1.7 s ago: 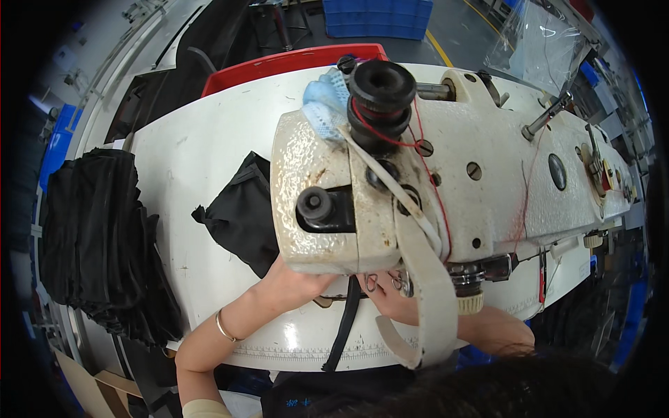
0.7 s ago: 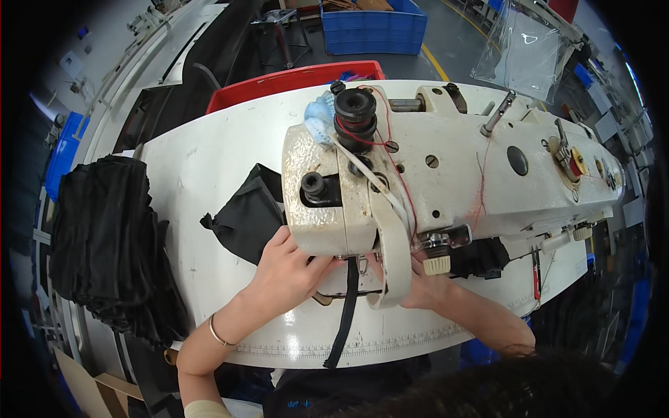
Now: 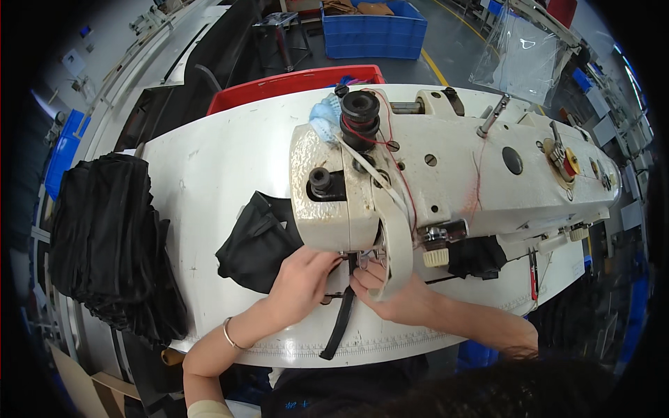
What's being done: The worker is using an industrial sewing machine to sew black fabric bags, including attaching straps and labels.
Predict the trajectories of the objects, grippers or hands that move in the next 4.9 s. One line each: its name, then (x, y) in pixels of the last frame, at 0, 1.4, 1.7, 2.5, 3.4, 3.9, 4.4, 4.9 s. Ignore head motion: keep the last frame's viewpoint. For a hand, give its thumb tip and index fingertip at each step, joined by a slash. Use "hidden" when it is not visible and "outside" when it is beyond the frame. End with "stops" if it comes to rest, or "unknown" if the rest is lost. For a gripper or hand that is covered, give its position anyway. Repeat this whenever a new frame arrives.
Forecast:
black fabric pouch with white strip: (259, 246) (318, 293) (307, 285) (311, 297) (285, 276) (312, 298) (311, 299) (277, 290)
narrow black fabric strap: (344, 310) (357, 281) (356, 289) (355, 290) (357, 295) (361, 308) (360, 310) hidden
left hand: (324, 267)/(337, 254) (343, 346)/(346, 332) (304, 321)/(295, 320) (331, 371)/(334, 368) (247, 286)/(259, 277) (340, 363)/(349, 349) (342, 362)/(353, 347) (336, 301)/(350, 285)
right hand: (368, 296)/(357, 284) (377, 349)/(363, 336) (373, 350)/(362, 339) (373, 354)/(362, 342) (377, 360)/(367, 351) (378, 362)/(372, 351) (382, 364)/(372, 352) (370, 311)/(366, 304)

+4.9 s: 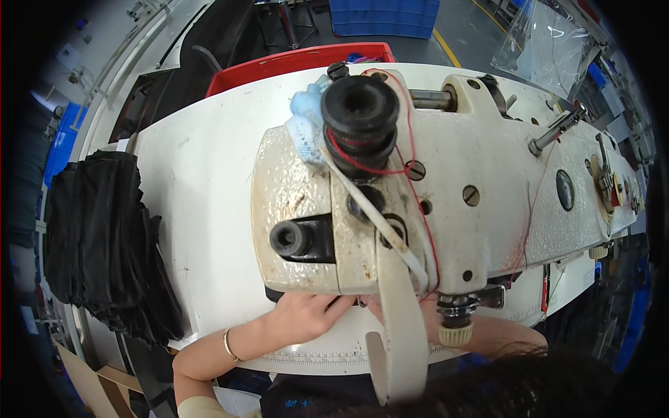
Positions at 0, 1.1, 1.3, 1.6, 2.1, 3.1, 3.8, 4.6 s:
black fabric pouch with white strip: (274, 294) hidden hidden hidden (271, 281) (278, 303) (533, 325) hidden
left hand: (337, 307)/(352, 291) (323, 308)/(340, 290) (324, 308)/(341, 290) (323, 305)/(342, 288) (330, 296)/(348, 282) (333, 380)/(328, 379) (355, 360)/(369, 345) (190, 343)/(183, 337)
right hand: (372, 316)/(369, 308) (381, 305)/(377, 299) (381, 303)/(379, 298) (382, 291)/(380, 286) (375, 298)/(372, 292) (366, 277)/(345, 290) (514, 351)/(531, 333) (425, 352)/(424, 327)

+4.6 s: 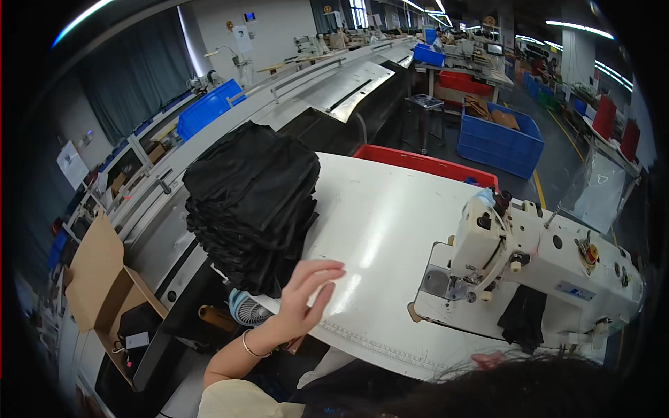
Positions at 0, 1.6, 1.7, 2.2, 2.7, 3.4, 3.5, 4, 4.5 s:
black fabric pouch with brand label: (254, 167) (366, 306) (364, 307) (385, 308) (413, 296) (430, 277) (439, 285) stops
left hand: (329, 286)/(336, 276) (382, 306)/(377, 299) (381, 300)/(373, 293) (417, 273)/(420, 266) (447, 265)/(453, 254) (416, 241)/(421, 233) (406, 259)/(411, 252) (479, 345)/(494, 336) (502, 314)/(519, 305)
right hand: (465, 377)/(473, 354) (337, 376)/(326, 352) (348, 383)/(335, 360) (392, 348)/(385, 323) (421, 345)/(415, 323) (478, 334)/(479, 322) (526, 309)/(530, 297) (527, 287)/(532, 279) (520, 289)/(525, 279)

